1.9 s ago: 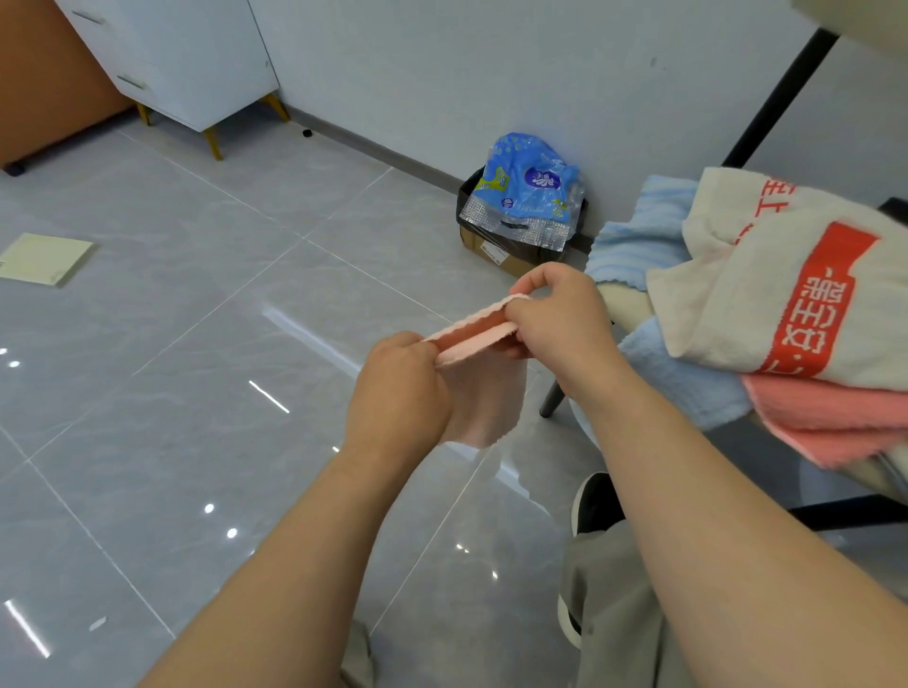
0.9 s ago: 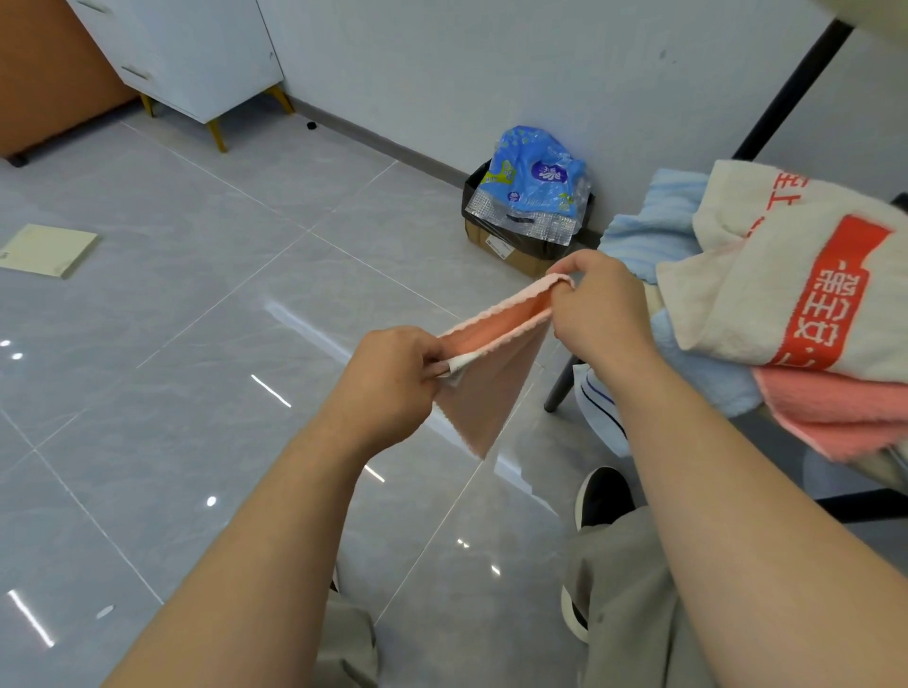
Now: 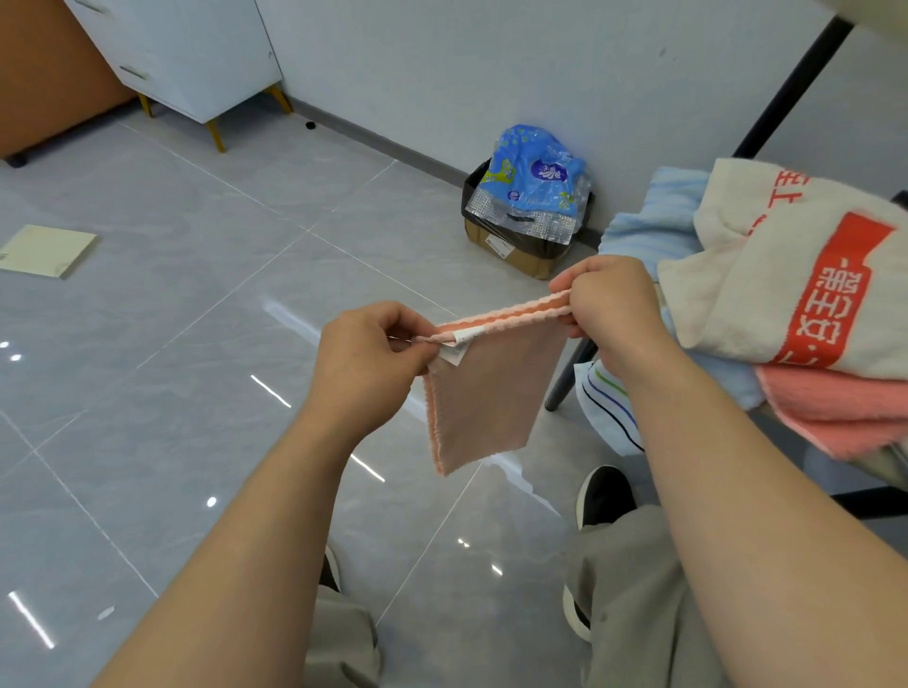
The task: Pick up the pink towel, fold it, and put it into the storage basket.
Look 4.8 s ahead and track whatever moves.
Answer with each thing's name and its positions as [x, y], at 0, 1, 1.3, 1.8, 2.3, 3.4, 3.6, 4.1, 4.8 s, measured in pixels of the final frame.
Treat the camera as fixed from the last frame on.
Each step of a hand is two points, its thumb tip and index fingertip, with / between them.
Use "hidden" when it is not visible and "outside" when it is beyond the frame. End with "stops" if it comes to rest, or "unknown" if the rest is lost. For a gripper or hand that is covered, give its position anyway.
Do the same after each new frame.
light pink towel: [490, 377] [467, 379] [454, 376] [448, 402] [460, 411] [487, 365] [490, 358] [502, 354] [453, 333]
left hand: [430, 347]/[435, 340] [420, 340]/[423, 307] [400, 329]/[410, 332] [441, 372]/[432, 332] [450, 377]/[433, 350] [446, 375]/[455, 373] [429, 348]/[416, 379] [414, 392]/[416, 395] [304, 361]/[300, 362]
right hand: [588, 294]/[550, 286] [580, 306]/[544, 301] [512, 336]/[508, 320] [470, 364]/[467, 324] [450, 353]/[464, 347] [572, 247]/[570, 254] [589, 240]/[587, 245] [629, 233]/[624, 235] [623, 234]/[622, 239]

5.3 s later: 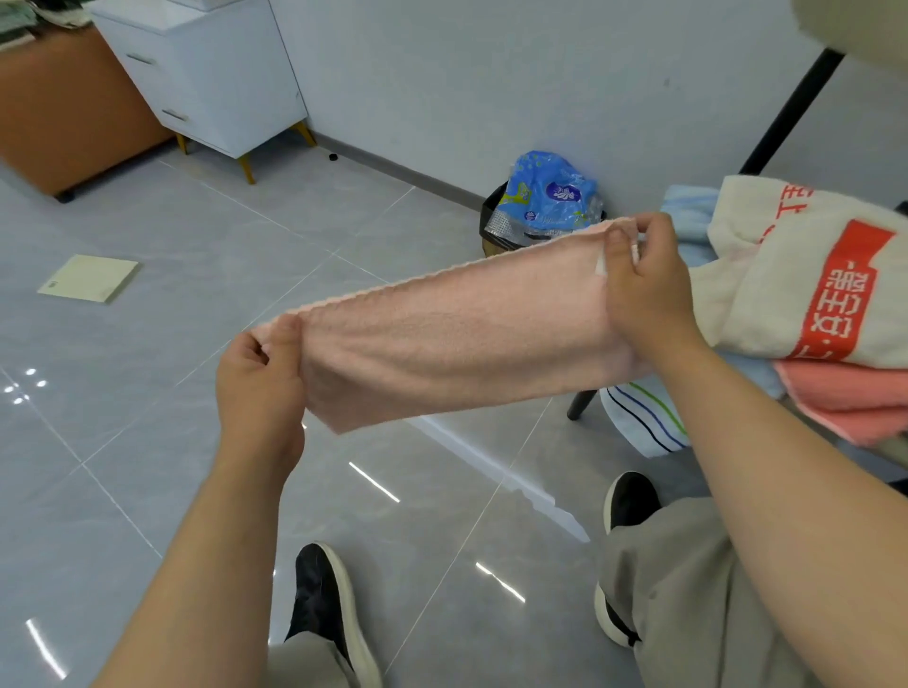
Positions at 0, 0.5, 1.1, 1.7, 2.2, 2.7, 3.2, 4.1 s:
light pink towel: [461, 338] [469, 352] [463, 340] [480, 380] [484, 414] [492, 431] [474, 446] [459, 460]
left hand: [284, 311]/[295, 343] [310, 319]/[308, 342] [318, 349]/[350, 329] [392, 387]/[360, 331] [436, 402]/[417, 337] [475, 388]/[466, 347] [511, 405]/[459, 307] [459, 418]/[469, 326]
right hand: [623, 230]/[621, 232] [615, 235]/[620, 245] [603, 275]/[590, 269] [588, 295]/[585, 252] [528, 339]/[503, 299] [477, 380]/[444, 340] [497, 399]/[450, 345] [488, 397]/[479, 388]

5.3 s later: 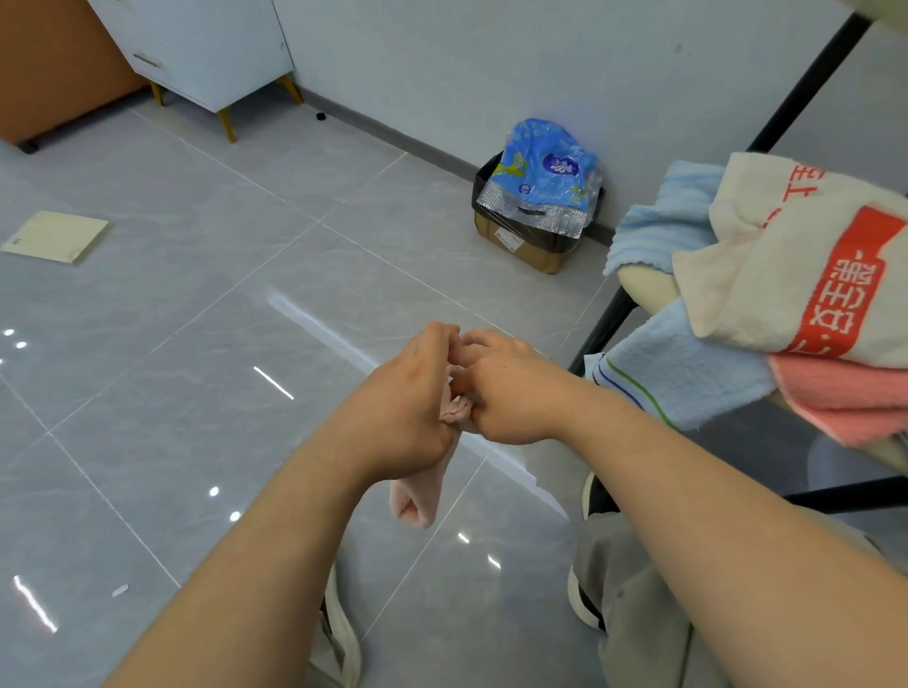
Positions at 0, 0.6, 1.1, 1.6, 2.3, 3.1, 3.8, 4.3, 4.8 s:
light pink towel: [430, 465] [450, 397] [449, 396] [450, 404] [443, 397] [443, 391] [443, 395] [438, 378] [437, 377]
left hand: [453, 411]/[459, 357] [402, 389]/[428, 383] [375, 390]/[421, 375] [385, 363]/[380, 357] [381, 374]/[388, 366] [417, 351]/[411, 342] [427, 380]/[432, 359] [378, 387]/[407, 358] [384, 403]/[397, 401]
right hand: [451, 410]/[447, 405] [484, 385]/[492, 398] [486, 369]/[512, 380] [498, 366]/[485, 338] [494, 367]/[477, 355] [503, 355]/[477, 337] [459, 355]/[467, 354] [443, 341]/[452, 322] [443, 340]/[456, 318]

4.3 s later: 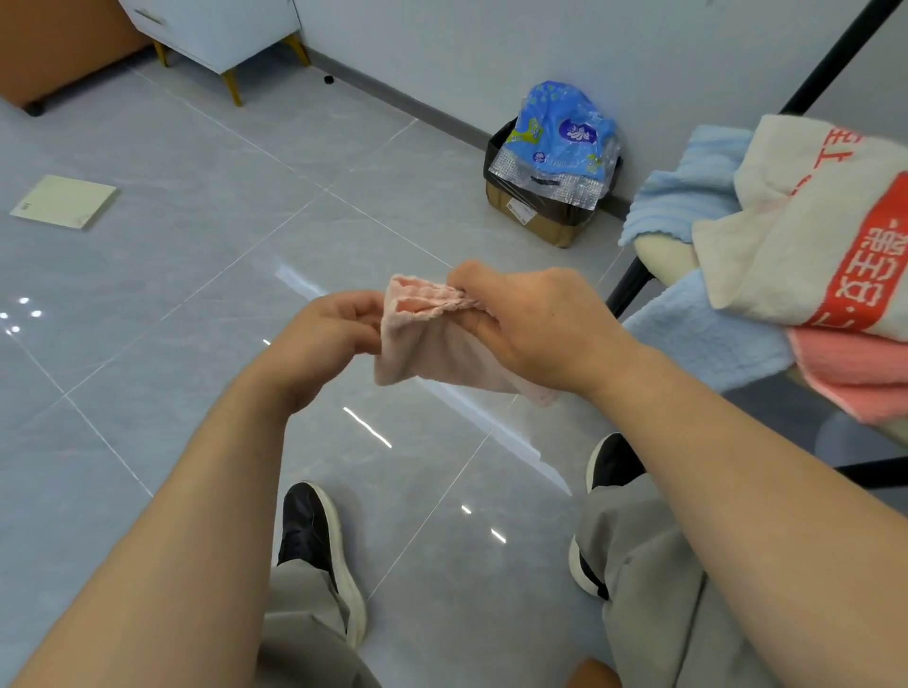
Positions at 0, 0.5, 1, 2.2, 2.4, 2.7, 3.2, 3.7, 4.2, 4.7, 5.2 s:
light pink towel: [447, 343] [446, 342] [459, 339] [464, 382] [472, 369] [455, 351] [458, 310] [452, 326] [465, 334] [473, 335] [464, 264]
left hand: [385, 352]/[416, 323] [391, 369]/[404, 368] [343, 360]/[378, 341] [451, 356]/[450, 346] [446, 340]/[455, 338] [431, 301]/[436, 313] [403, 266]/[420, 285] [401, 283]/[421, 300] [382, 283]/[413, 300] [411, 329]/[426, 321] [386, 293]/[394, 247]
right hand: [453, 304]/[462, 286] [453, 303]/[467, 281] [484, 275]/[493, 264] [460, 315]/[470, 310] [458, 347]/[486, 329] [506, 347]/[511, 325] [521, 225]/[488, 245] [509, 277]/[490, 290] [513, 298]/[509, 299] [509, 301]/[500, 301] [528, 246]/[503, 229]

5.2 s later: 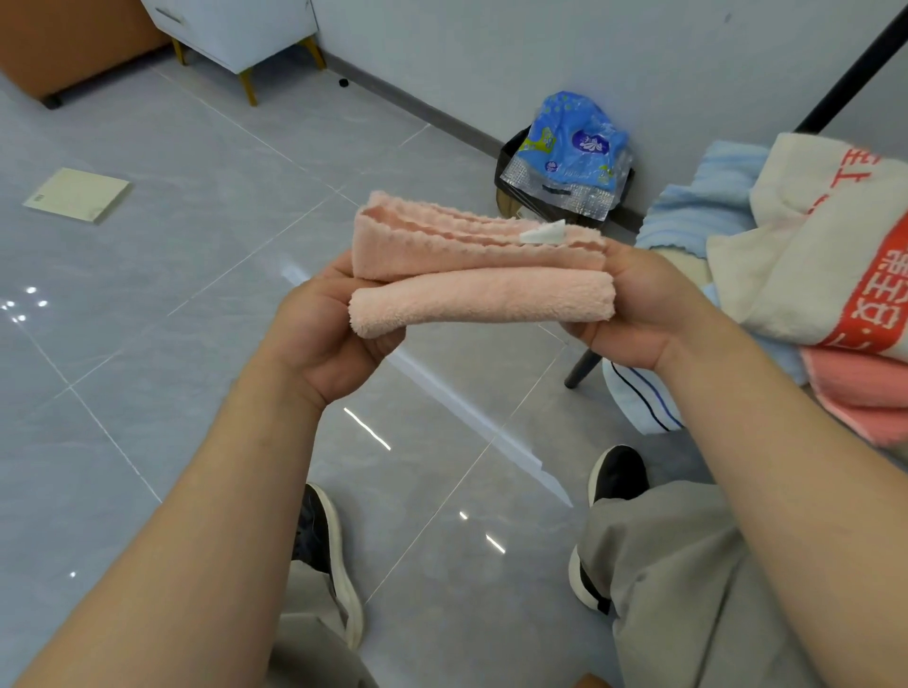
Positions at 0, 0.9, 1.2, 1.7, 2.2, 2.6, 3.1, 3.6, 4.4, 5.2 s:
light pink towel: [480, 272] [480, 316] [485, 311] [476, 305] [412, 284] hidden hidden outside outside outside
left hand: [400, 298]/[412, 253] [425, 325]/[438, 300] [424, 310]/[443, 296] [410, 315]/[429, 298] [376, 322]/[355, 303] outside unknown
right hand: [544, 257]/[518, 239] [533, 312]/[518, 292] [536, 298]/[520, 289] [525, 303]/[531, 270] [476, 311]/[474, 322] outside outside outside outside outside

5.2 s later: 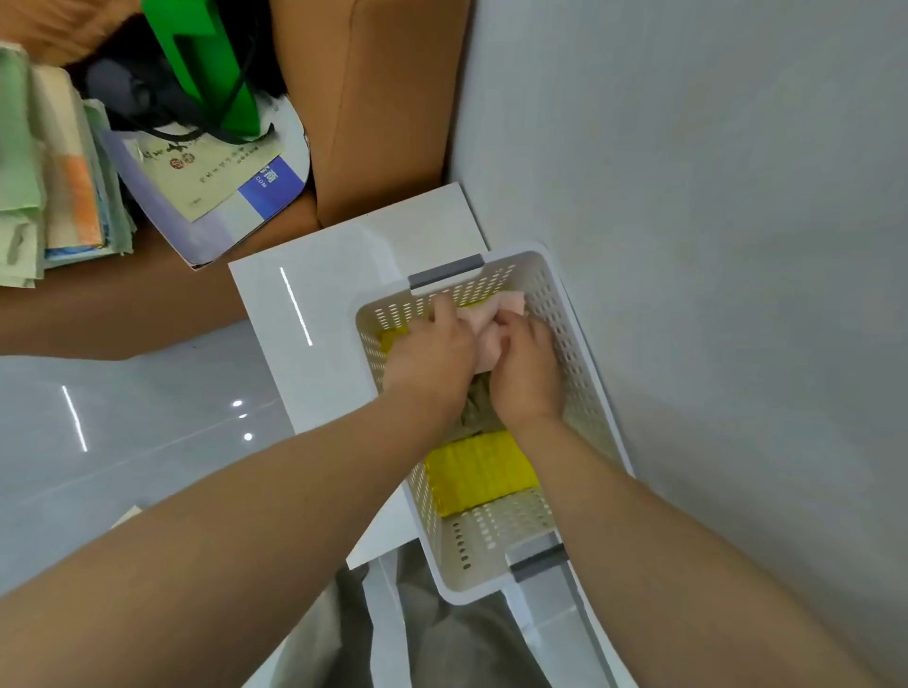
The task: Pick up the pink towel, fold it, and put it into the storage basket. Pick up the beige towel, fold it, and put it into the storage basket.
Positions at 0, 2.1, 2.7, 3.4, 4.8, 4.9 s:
light pink towel: [485, 329] [449, 332] outside hidden hidden hidden
left hand: [435, 367]/[442, 319] [446, 389]/[439, 392] outside unknown
right hand: [502, 339]/[494, 317] [496, 377]/[504, 321] outside unknown

